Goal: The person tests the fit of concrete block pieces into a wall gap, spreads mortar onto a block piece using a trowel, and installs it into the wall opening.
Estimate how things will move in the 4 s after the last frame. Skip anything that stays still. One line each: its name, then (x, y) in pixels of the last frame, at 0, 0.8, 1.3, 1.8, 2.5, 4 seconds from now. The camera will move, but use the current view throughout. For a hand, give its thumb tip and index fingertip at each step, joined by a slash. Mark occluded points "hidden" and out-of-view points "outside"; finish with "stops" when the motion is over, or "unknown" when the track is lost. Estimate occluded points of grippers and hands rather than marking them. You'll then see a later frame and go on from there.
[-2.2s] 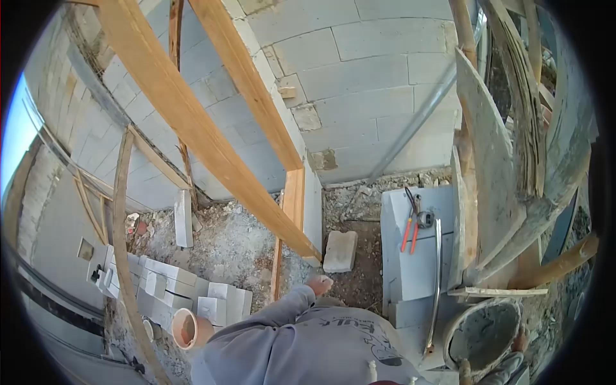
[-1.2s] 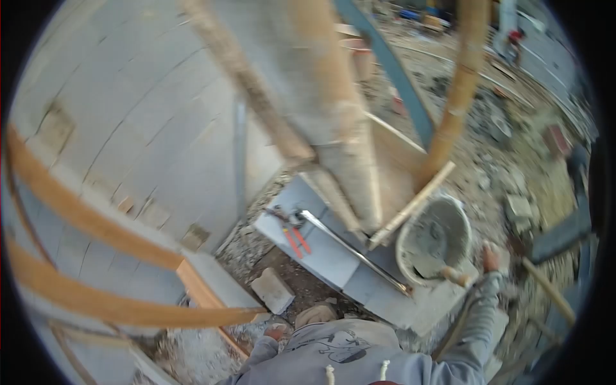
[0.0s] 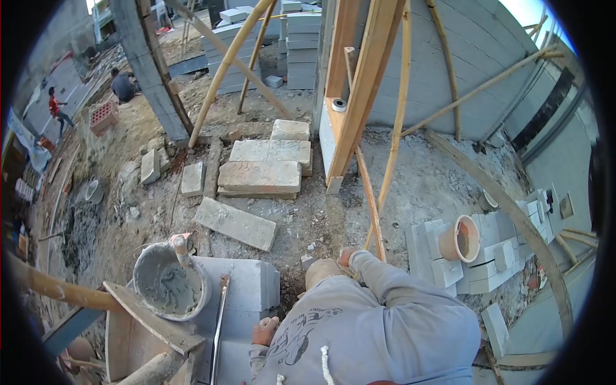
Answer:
mortar bucket with trowel inside: (171, 281) (171, 281) (173, 289) (169, 279) (156, 204) (116, 198)
left hand: (277, 317)/(278, 328) (221, 224)/(218, 219) (127, 254)/(119, 261) (101, 254)/(111, 266) (75, 181)/(85, 186) (82, 188)/(87, 190)
right hand: (341, 261)/(344, 258) (352, 218)/(353, 219) (363, 239)/(366, 239) (342, 220)/(344, 221) (258, 126)/(264, 127) (145, 107)/(148, 107)

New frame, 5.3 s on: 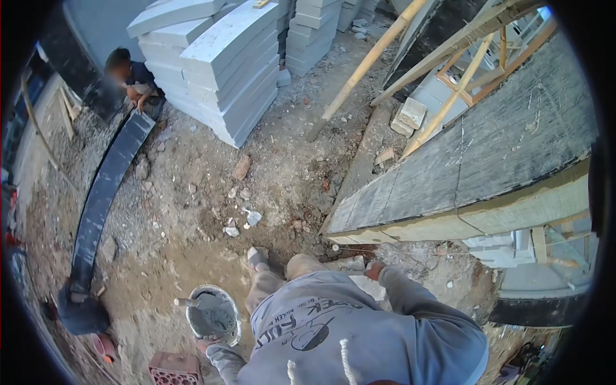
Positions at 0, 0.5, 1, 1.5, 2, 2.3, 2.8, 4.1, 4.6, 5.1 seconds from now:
mortar bucket with trowel inside: (213, 316) (186, 178) (267, 31) outside outside outside (279, 6) outside outside outside
left hand: (192, 337)/(199, 338) (187, 187)/(195, 197) (272, 108)/(277, 115) (243, 59)/(248, 62) (218, 36)/(218, 38) (225, 32)/(224, 34) (217, 28)/(213, 33) (320, 16)/(319, 20) (360, 5)/(358, 7) (374, 1)/(374, 3)
right hand: (364, 275)/(370, 275) (313, 258)/(320, 259) (271, 140)/(269, 134) (298, 71)/(301, 78) (310, 65)/(311, 69) (311, 57)/(311, 62) (306, 63)/(308, 65) (376, 14)/(375, 16) (390, 13)/(390, 14) (401, 4)/(401, 6)

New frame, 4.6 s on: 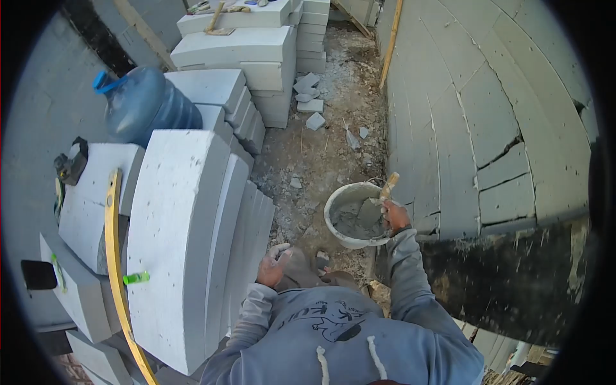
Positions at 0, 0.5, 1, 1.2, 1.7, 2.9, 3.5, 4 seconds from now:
mortar bucket with trowel inside: (359, 216) outside outside outside outside outside outside hidden
left hand: (289, 252)/(287, 247) (323, 93)/(323, 97) (341, 35)/(340, 40) (350, 20)/(348, 25) outside outside stops
right hand: (384, 198)/(382, 208) (394, 69)/(395, 79) (375, 19)/(377, 27) (371, 12)/(374, 16) (356, 4)/(359, 8) (326, 14)/(325, 17) (338, 21)/(335, 24) (330, 1)/(332, 3)

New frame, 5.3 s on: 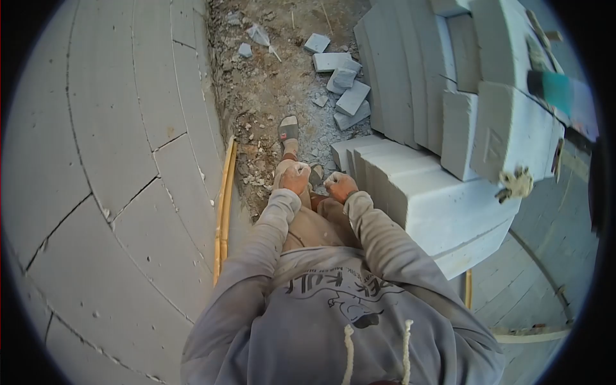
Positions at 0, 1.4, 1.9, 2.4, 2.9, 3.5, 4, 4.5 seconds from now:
small white concrete block piece: (343, 77) (335, 81) (291, 66) (219, 78) (178, 112) (170, 254) (280, 348) (308, 378)
left hand: (308, 169)/(306, 168) (300, 132)/(299, 134) (244, 104)/(256, 112) (156, 61)/(175, 69) (117, 162)/(153, 141) (187, 316)/(168, 299) (281, 357)/(281, 344) (317, 370)/(313, 363)
right hand: (325, 182)/(330, 183) (335, 66)/(344, 62) (318, 59)/(320, 50) (258, 61)/(250, 73) (161, 91)/(160, 83) (202, 289)/(150, 262) (287, 323)/(249, 343) (313, 356)/(301, 358)

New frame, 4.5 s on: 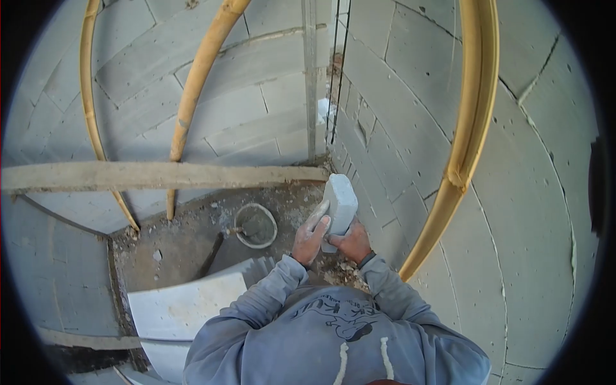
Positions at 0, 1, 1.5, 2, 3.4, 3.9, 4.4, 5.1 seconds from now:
small white concrete block piece: (339, 207) (336, 86) (336, 108) (332, 90) (333, 88) stops
left hand: (327, 220)/(325, 207) (322, 101)/(328, 104) (323, 120)/(330, 123) (320, 115)/(323, 119) (328, 105)/(335, 108) (327, 99)/(333, 100) stops
right hand: (331, 235)/(341, 212) (336, 95)/(350, 88) (333, 109)/(344, 106) (332, 100)/(345, 96) (327, 86)/(341, 83) (327, 85)/(340, 84) (328, 78)/(339, 80) (326, 79)/(338, 80)

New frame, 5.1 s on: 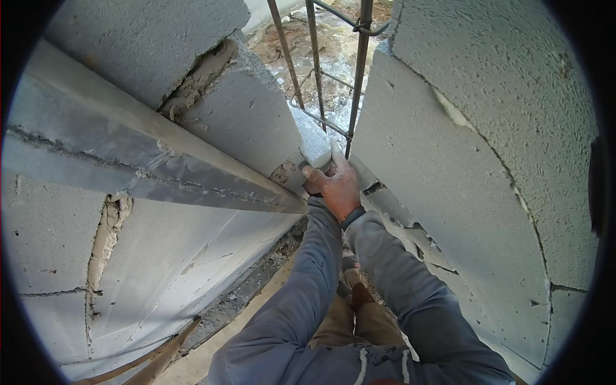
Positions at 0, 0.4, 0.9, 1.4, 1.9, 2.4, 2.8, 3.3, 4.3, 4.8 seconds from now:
small white concrete block piece: (313, 142) (313, 141) (313, 140) (313, 130) (309, 131) (312, 140) (313, 142) (313, 155) (311, 142) (312, 139)
left hand: (310, 160)/(320, 153) (309, 157)/(319, 150) (308, 153)/(318, 144) (302, 154)/(312, 142) (296, 159)/(305, 143) (296, 160)/(306, 142) (296, 168)/(306, 147) unknown
right hand: (307, 172)/(330, 145) (305, 171)/(329, 147) (315, 158)/(328, 135) (309, 151)/(320, 132) (307, 144)/(314, 129) (314, 158)/(329, 130) (311, 161)/(323, 138) (311, 166)/(321, 143) (317, 167)/(327, 140) (336, 205)/(341, 184)

